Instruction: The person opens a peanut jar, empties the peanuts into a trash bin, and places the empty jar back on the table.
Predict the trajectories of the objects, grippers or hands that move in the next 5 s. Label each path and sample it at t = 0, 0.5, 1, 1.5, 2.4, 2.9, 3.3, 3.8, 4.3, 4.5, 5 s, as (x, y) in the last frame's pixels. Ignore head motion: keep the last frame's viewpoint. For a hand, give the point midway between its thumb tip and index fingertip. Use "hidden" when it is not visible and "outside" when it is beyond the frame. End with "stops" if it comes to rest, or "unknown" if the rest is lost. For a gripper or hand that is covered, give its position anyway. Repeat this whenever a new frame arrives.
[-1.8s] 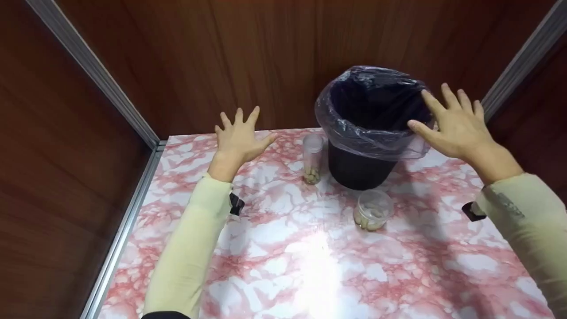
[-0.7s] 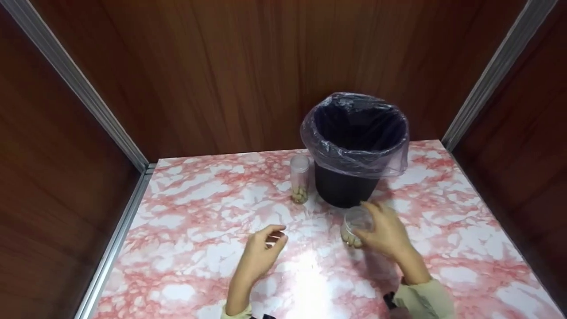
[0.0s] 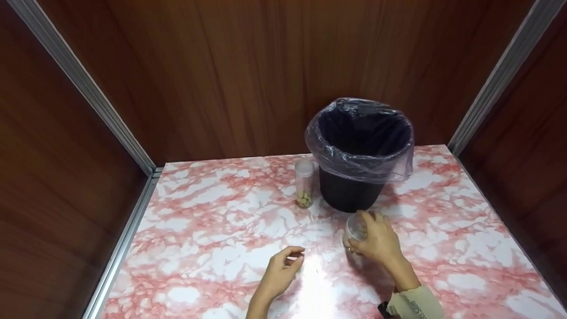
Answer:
short wide clear jar: (355, 234) (331, 242) (325, 253) (323, 253) (323, 259) (323, 264) stops
wide clear jar lid: (359, 225) (344, 237) (342, 248) (340, 248) (342, 256) (342, 260) (340, 261) (342, 263) (391, 248) (406, 252) (416, 255)
left hand: (309, 249) (317, 240) (317, 240) (316, 243) (315, 248) (314, 252) (313, 253) (312, 255) stops
right hand: (358, 222) (342, 232) (337, 241) (339, 237) (339, 245) (341, 242) (336, 257) (343, 260) (391, 243) (406, 246) (416, 252)

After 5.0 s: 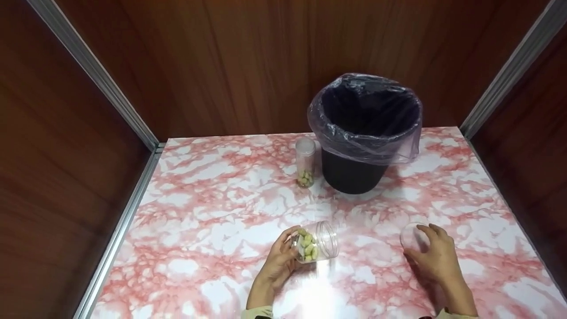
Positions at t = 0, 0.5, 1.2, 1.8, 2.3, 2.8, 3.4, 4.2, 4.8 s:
short wide clear jar: (315, 244) (316, 243) (313, 243) (307, 231) (297, 180) (307, 123) (320, 103) (328, 101) (330, 101)
left hand: (305, 234) (305, 232) (303, 233) (297, 222) (285, 172) (295, 117) (311, 94) (321, 88) (326, 87)
right hand: (416, 235) (415, 233) (403, 135) (400, 134) stops

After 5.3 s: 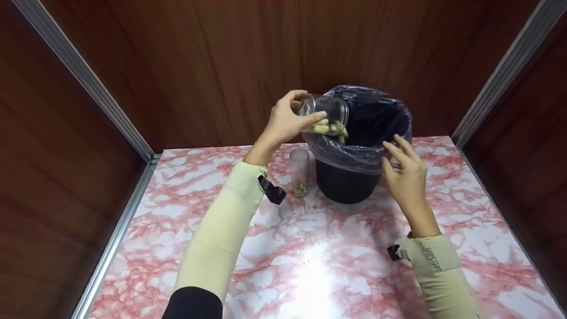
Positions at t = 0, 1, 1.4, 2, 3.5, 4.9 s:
short wide clear jar: (324, 115) (334, 98) (329, 113) (300, 109) (265, 177) (269, 189)
left hand: (320, 101) (332, 93) (325, 104) (300, 115) (270, 178) (263, 206)
right hand: (389, 147) (389, 147) (389, 148) (389, 147) (388, 147) (379, 171)

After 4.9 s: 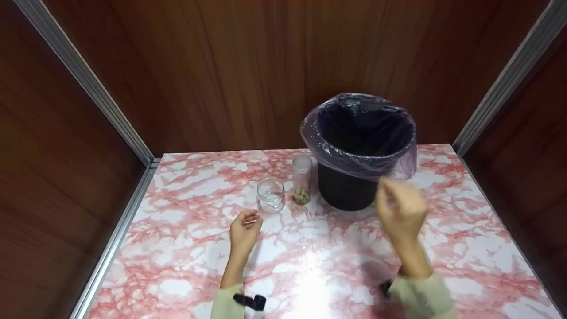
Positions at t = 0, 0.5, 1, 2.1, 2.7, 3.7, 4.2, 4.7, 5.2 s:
tall narrow clear jar: (301, 182) (301, 182) (301, 182) (308, 211) (329, 244) (321, 242) (319, 246) stops
small clear jar cap: (302, 162) (302, 162) hidden hidden (365, 239) (356, 238) (355, 241) (358, 244) (367, 243)
left hand: (265, 213) (294, 235) (299, 233) (284, 232) (299, 233) (294, 237) (293, 238) stops
right hand: (384, 180) (314, 195) (297, 163) (317, 195) (359, 234) (354, 237) (355, 234) (359, 236) (376, 239)

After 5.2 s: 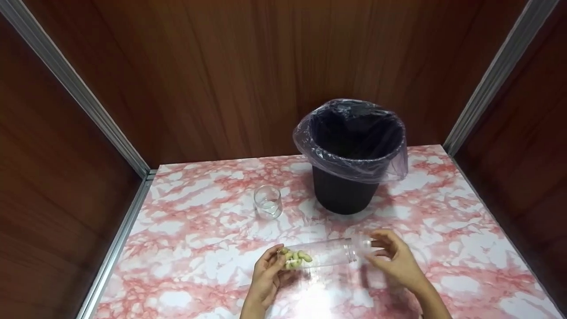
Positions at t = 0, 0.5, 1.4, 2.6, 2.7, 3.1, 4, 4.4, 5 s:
tall narrow clear jar: (319, 254) (319, 256) (317, 256) (314, 259) (313, 259) (305, 238) (293, 146) (302, 133) (305, 132)
small clear jar cap: (364, 245) (418, 233) (422, 236) hidden hidden hidden hidden hidden hidden
left hand: (289, 247) (290, 248) (289, 249) (286, 252) (285, 251) (277, 236) (260, 153) (270, 131) (279, 123)
right hand: (372, 241) (417, 226) (423, 232) (376, 156) stops

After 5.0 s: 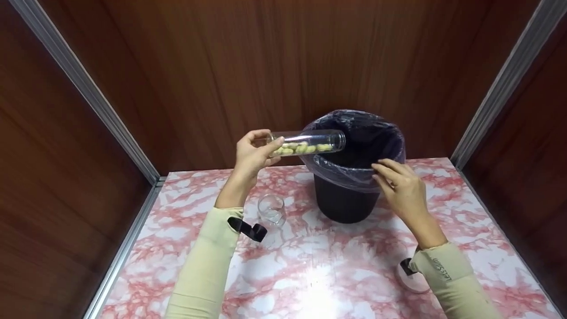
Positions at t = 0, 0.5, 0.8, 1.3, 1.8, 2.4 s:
tall narrow clear jar: (307, 143) (307, 145) (307, 144) (309, 145) (310, 142) (310, 128)
left hand: (282, 134) (284, 134) (285, 133) (287, 133) (287, 129) (289, 112)

